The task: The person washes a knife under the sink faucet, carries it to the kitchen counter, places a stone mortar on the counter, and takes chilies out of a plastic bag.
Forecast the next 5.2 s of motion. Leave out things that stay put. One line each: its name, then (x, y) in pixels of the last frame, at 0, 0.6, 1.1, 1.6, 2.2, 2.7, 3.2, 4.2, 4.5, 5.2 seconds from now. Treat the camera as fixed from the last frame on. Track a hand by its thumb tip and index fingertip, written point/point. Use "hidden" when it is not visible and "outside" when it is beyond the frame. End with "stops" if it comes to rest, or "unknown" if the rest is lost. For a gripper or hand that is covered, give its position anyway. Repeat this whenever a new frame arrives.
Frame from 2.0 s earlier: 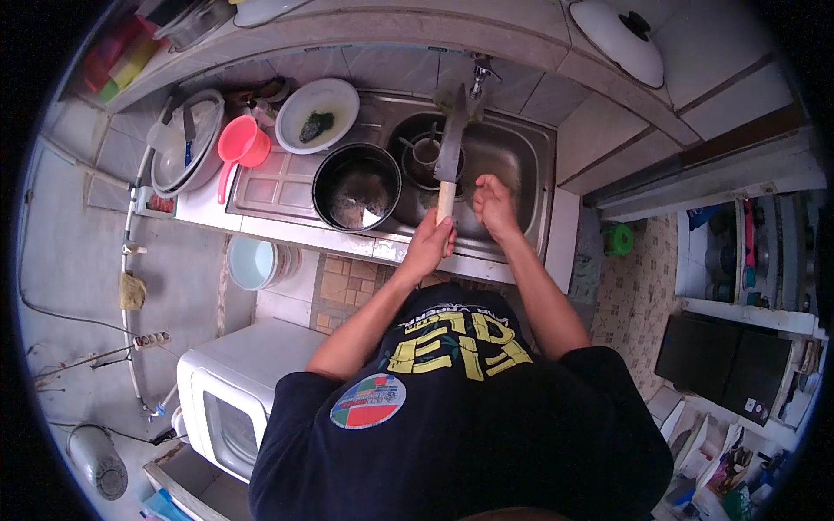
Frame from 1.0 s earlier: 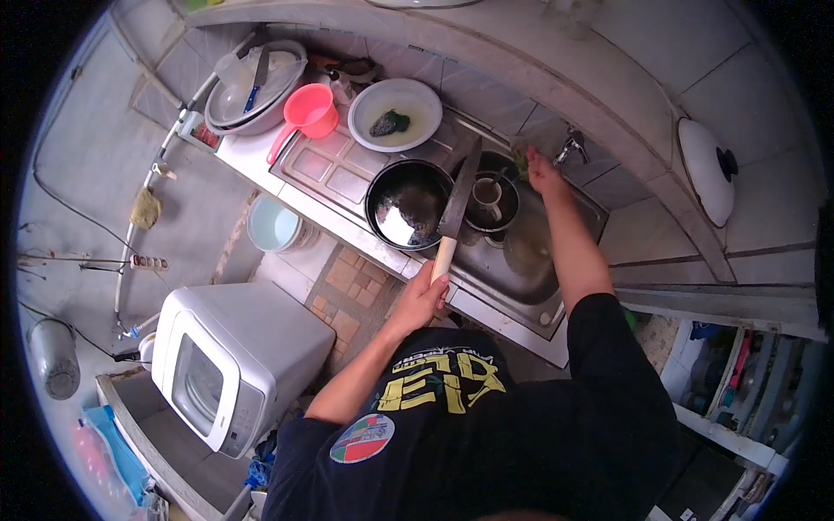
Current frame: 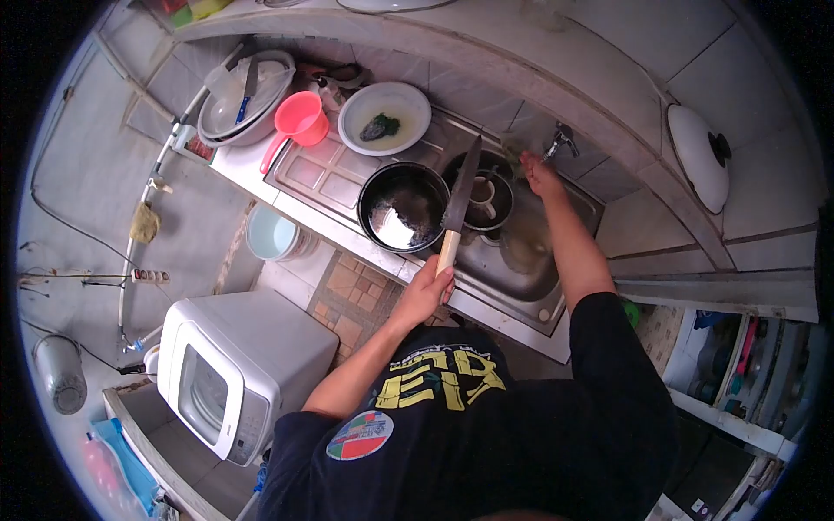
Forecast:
large knife with cream handle: (457, 214) (475, 214) (526, 218) (568, 258) (572, 260) (542, 247) (509, 224) (479, 202) (472, 206) (472, 225)
left hand: (450, 268)/(452, 274) (476, 256)/(481, 254) (517, 279)/(521, 272) (547, 173)/(538, 179) (552, 163)/(555, 170) (520, 191)/(515, 192) (443, 179)/(443, 145) (319, 68)/(338, 71) (325, 71)/(335, 71) (334, 64)/(344, 72)
right hand: (533, 147)/(524, 153) (535, 160)/(528, 165) (517, 242)/(512, 247) (548, 281)/(552, 279) (548, 279)/(552, 272) (521, 279)/(525, 271) (497, 266)/(500, 254) (450, 236)/(458, 231) (444, 237)/(453, 231) (439, 254)/(448, 247)

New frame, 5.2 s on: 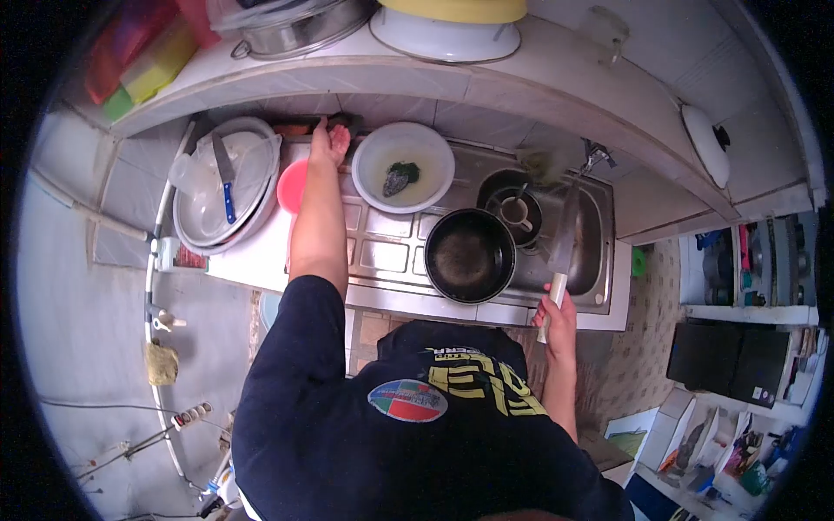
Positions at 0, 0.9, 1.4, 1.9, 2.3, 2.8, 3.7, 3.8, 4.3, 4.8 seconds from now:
large knife with cream handle: (563, 260) (596, 268) (610, 271) (619, 277) (630, 287) (627, 281) (626, 288) (628, 284) (632, 275) (629, 275)
left hand: (321, 118)/(336, 125) (518, 169)/(517, 190) (538, 234)/(547, 244) (535, 253)/(541, 257) (555, 232)/(563, 246) (573, 249)/(576, 270) (589, 256)/(592, 264) (592, 251)/(590, 253) (581, 233)/(583, 234) (569, 191)/(567, 202)
right hand: (545, 296)/(546, 286) (585, 300)/(583, 292) (609, 302)/(605, 295) (617, 310)/(613, 303) (625, 317)/(620, 312) (619, 316)/(615, 308) (616, 321)/(611, 313) (620, 315)/(615, 308) (625, 306)/(619, 304) (618, 300)/(612, 300)

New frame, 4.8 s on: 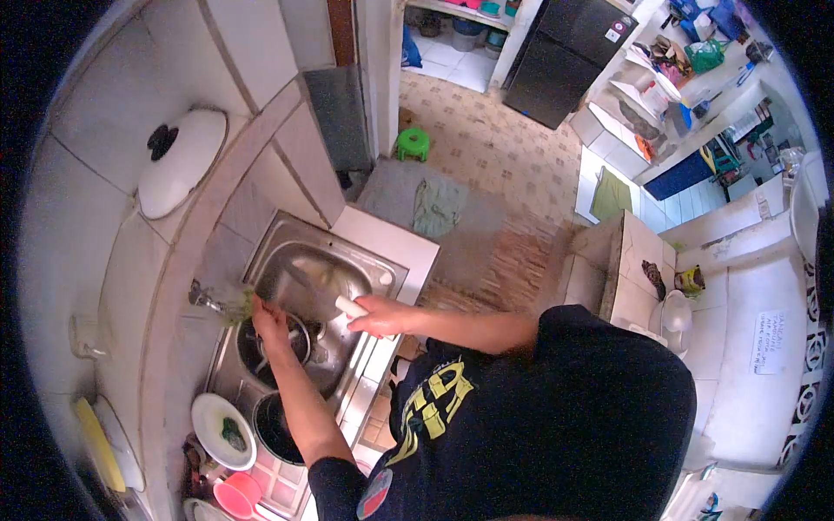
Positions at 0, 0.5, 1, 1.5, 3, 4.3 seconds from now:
large knife with cream handle: (330, 296) (308, 310) (287, 305) (286, 297) (292, 299) (255, 284)
left hand: (255, 297)/(264, 305) (250, 301)/(258, 306) (234, 299)/(234, 296) (243, 291)/(245, 289) (239, 292)/(243, 300) (248, 341)/(225, 332)
right hand: (350, 328)/(355, 323) (329, 339)/(328, 333) (308, 330)/(305, 324) (307, 323)/(306, 317) (313, 324)/(312, 318) (248, 313)/(249, 305)

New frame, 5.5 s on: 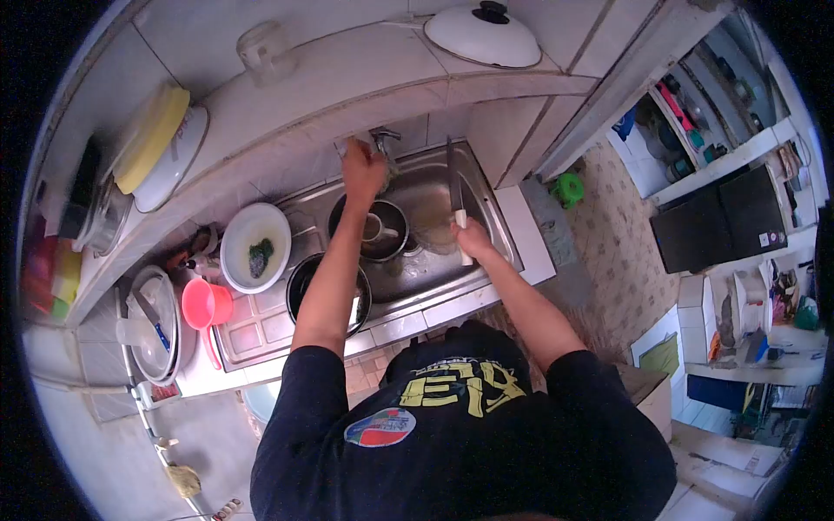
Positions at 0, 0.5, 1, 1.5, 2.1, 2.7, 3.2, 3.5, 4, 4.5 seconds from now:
large knife with cream handle: (457, 202) (460, 204) (466, 195) (464, 196) (456, 223) (454, 221) (435, 227) (444, 234) (446, 243) (457, 260)
left hand: (369, 145)/(354, 126) (385, 161)/(388, 146) (391, 180)/(379, 195) (399, 235)/(406, 206) (430, 276)/(425, 261) (422, 264)/(418, 244) (408, 285)/(408, 268) (433, 283)/(435, 269) (450, 290)/(448, 286) (488, 320)/(462, 307)
right hand: (451, 223)/(462, 221) (454, 221)/(458, 232) (455, 219)/(456, 224) (458, 227)/(463, 224) (458, 250)/(467, 235) (441, 242)/(447, 240) (430, 252)/(433, 253) (437, 255)/(431, 251) (444, 275)/(451, 274) (459, 291)/(457, 290)

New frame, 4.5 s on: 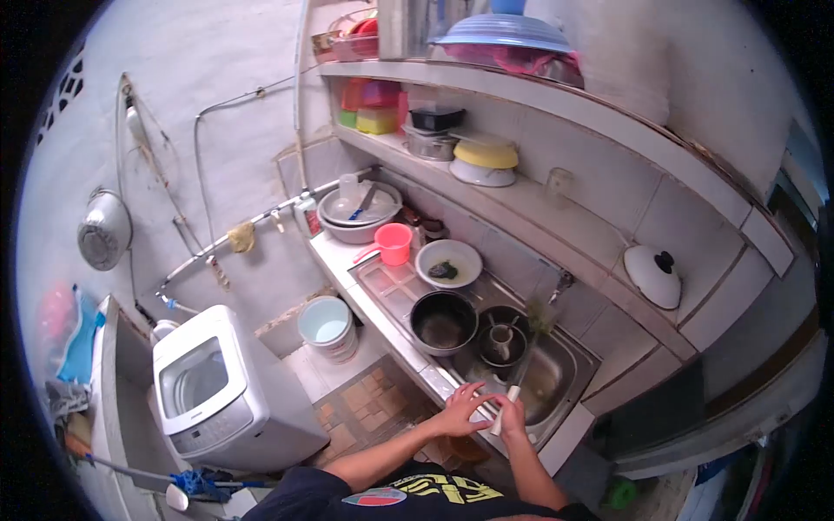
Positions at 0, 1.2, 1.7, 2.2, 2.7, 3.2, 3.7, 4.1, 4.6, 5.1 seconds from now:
large knife with cream handle: (519, 379) (306, 346) (255, 333) (212, 427) (202, 486) (184, 471) (156, 464) (199, 512) outside outside
left hand: (489, 419)/(490, 393) (321, 404)/(316, 390) (283, 376)/(276, 369) (259, 456)/(243, 456) (244, 511)/(229, 511) (229, 495)/(215, 491) (193, 483)/(199, 490) (246, 515)/outside outside outside
right hand: (498, 393)/(498, 394) (298, 388)/(291, 365) (260, 368)/(253, 364) (240, 459)/(240, 471) outside (206, 498)/(211, 504) (167, 482)/(181, 492) outside outside outside

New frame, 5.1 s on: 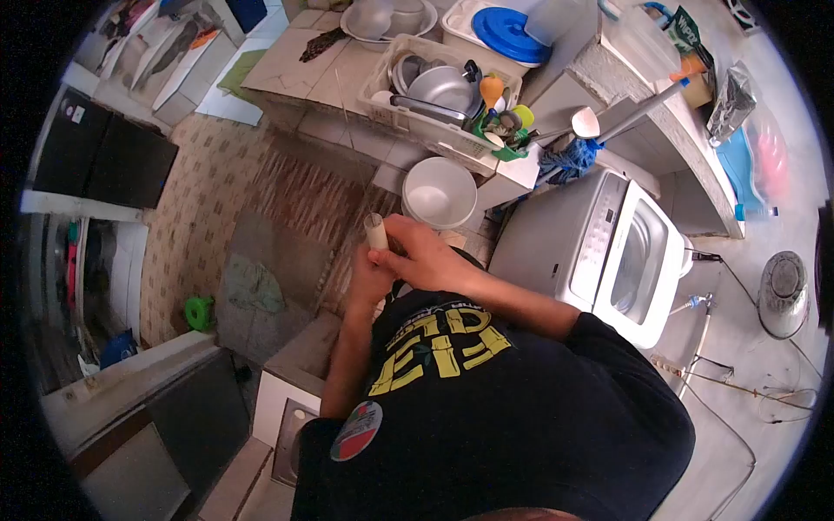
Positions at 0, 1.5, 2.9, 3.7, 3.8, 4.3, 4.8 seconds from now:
large knife with cream handle: (367, 195) (138, 205) (73, 239) (53, 260) (51, 265) (45, 286) (46, 303)
left hand: (399, 246)/(399, 246) (174, 238)/(175, 239) (86, 243)/(86, 241) (59, 265)/(60, 269) (58, 271)/(59, 275) (53, 293)/(54, 297) (51, 311)/(52, 313)
right hand: (375, 255)/(384, 241) (145, 230)/(147, 229) (73, 246)/(74, 246) (57, 265)/(58, 266) (55, 271)/(56, 272) (50, 291)/(49, 291) (51, 309)/(51, 309)

